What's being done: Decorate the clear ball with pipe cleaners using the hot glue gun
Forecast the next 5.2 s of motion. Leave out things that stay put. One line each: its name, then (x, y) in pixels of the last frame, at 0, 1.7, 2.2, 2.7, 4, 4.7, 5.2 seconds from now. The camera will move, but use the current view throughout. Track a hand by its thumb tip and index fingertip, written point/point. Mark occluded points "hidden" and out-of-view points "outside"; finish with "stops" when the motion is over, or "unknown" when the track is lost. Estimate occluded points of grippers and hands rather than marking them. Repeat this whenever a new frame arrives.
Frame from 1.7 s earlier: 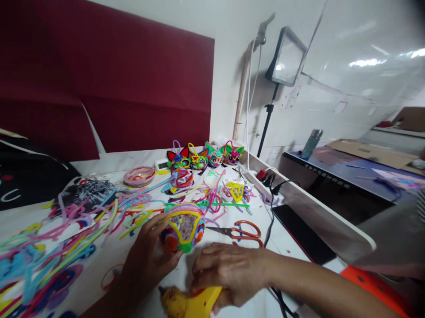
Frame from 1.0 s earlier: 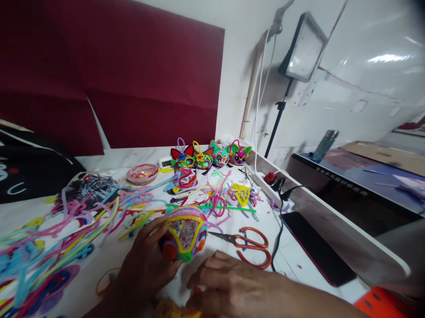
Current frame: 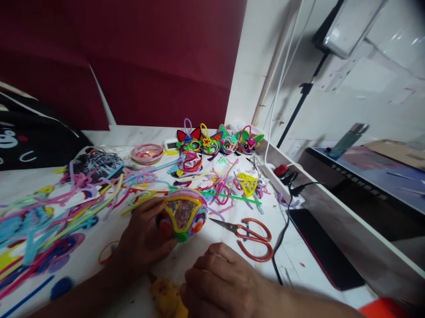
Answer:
left hand: (170, 231)/(167, 206) (164, 228)/(159, 201) (153, 218)/(152, 196) unknown
right hand: (184, 299)/(190, 297) (202, 283)/(197, 282) (207, 285)/(202, 277) (205, 279)/(213, 270) (245, 195)/(245, 200) (246, 177)/(245, 180) (233, 176)/(236, 172)

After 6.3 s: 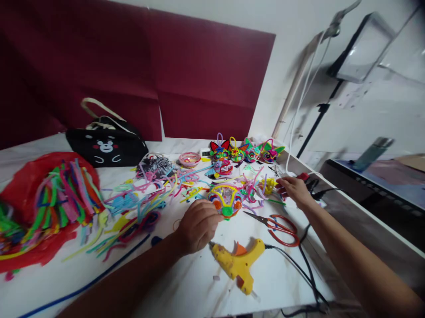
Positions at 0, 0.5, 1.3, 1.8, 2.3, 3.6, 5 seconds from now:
long green pipe cleaner: hidden hidden hidden hidden (296, 177) (234, 185) (242, 186)
short light purple pipe cleaner piece: (277, 181) (289, 200) (303, 202) hidden hidden hidden hidden
left hand: (213, 227)/(224, 221) (182, 200)/(187, 197) (69, 193)/(36, 215) unknown
right hand: (273, 178)/(276, 183) (287, 199)/(288, 205) (297, 211)/(294, 212) (288, 219)/(283, 215) (270, 215)/(284, 210) (238, 186)/(232, 187) (239, 184)/(230, 185)

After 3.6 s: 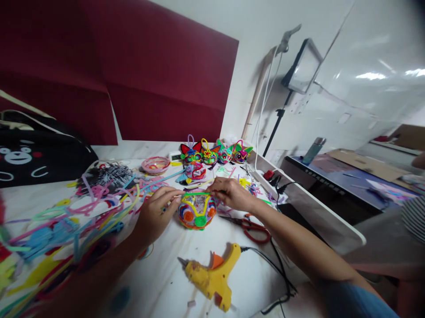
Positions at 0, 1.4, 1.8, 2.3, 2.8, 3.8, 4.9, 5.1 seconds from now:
long green pipe cleaner: (207, 193) (216, 192) (217, 191) (216, 190) (218, 193) (234, 188) (243, 186) (245, 187)
left hand: (179, 197)/(184, 195) (182, 201)/(185, 193) (184, 202)/(186, 195) (184, 204)/(188, 196) (186, 204)/(190, 198) (187, 206)/(192, 197) (185, 214)/(193, 203) (184, 214)/(193, 202)
right hand: (212, 193)/(205, 195) (212, 191)/(204, 193) (216, 189)/(206, 192) (222, 189)/(212, 192) (222, 193)/(213, 196) (218, 194)/(213, 197) (220, 195)/(211, 198) (222, 195)/(211, 197)

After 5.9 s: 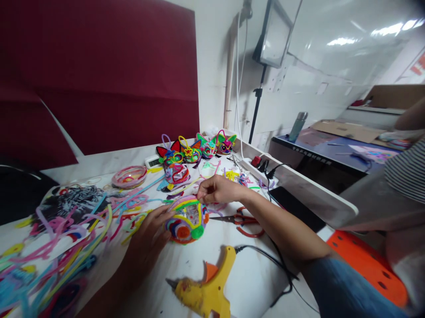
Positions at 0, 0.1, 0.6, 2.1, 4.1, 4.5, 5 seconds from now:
long green pipe cleaner: (197, 201) (197, 202) (197, 202) (232, 226) (242, 216) (230, 215) (187, 233)
left hand: (166, 231)/(173, 215) (166, 231)/(173, 214) (166, 230)/(173, 213) (170, 227)/(166, 206) (225, 236)/(226, 239) (217, 225)/(222, 226) unknown
right hand: (202, 203)/(199, 201) (201, 203)/(200, 201) (200, 203)/(201, 201) (226, 285)/(210, 272) (250, 190)/(248, 193) (248, 191)/(246, 194) (250, 196)/(249, 200)

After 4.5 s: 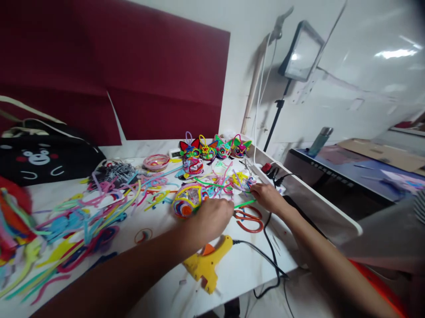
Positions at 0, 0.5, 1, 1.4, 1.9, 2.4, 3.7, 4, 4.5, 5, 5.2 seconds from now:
yellow hot glue gun: (206, 263) (206, 263) (206, 263) (201, 266) (204, 271) (226, 261) (212, 241) stops
long green pipe cleaner: (232, 208) (191, 204) (74, 193) stops
right hand: (253, 192)/(251, 195) (254, 196)/(252, 200) (243, 214)/(234, 209) (214, 269)/(197, 251) (218, 275)/(207, 261) (243, 280)/(226, 257) (214, 254)/(205, 243) (209, 252)/(200, 240) (211, 251)/(203, 240) (211, 256)/(206, 248) (211, 254)/(208, 250)

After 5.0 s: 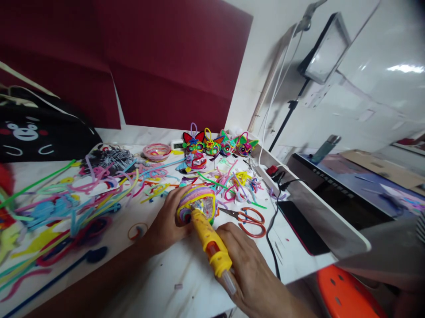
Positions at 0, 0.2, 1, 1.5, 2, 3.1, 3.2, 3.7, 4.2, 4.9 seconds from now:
yellow hot glue gun: (212, 245) (213, 244) (209, 245) (211, 244) (215, 241) (216, 241) (218, 240) (221, 238) (216, 242) (226, 234)
right hand: (215, 263)/(209, 254) (215, 262)/(211, 256) (212, 263)/(210, 256) (214, 260)/(212, 254) (217, 255)/(216, 253) (219, 256)/(218, 252) (220, 254)/(219, 250) (222, 252)/(221, 246) (219, 257)/(218, 254) (226, 247)/(225, 245)

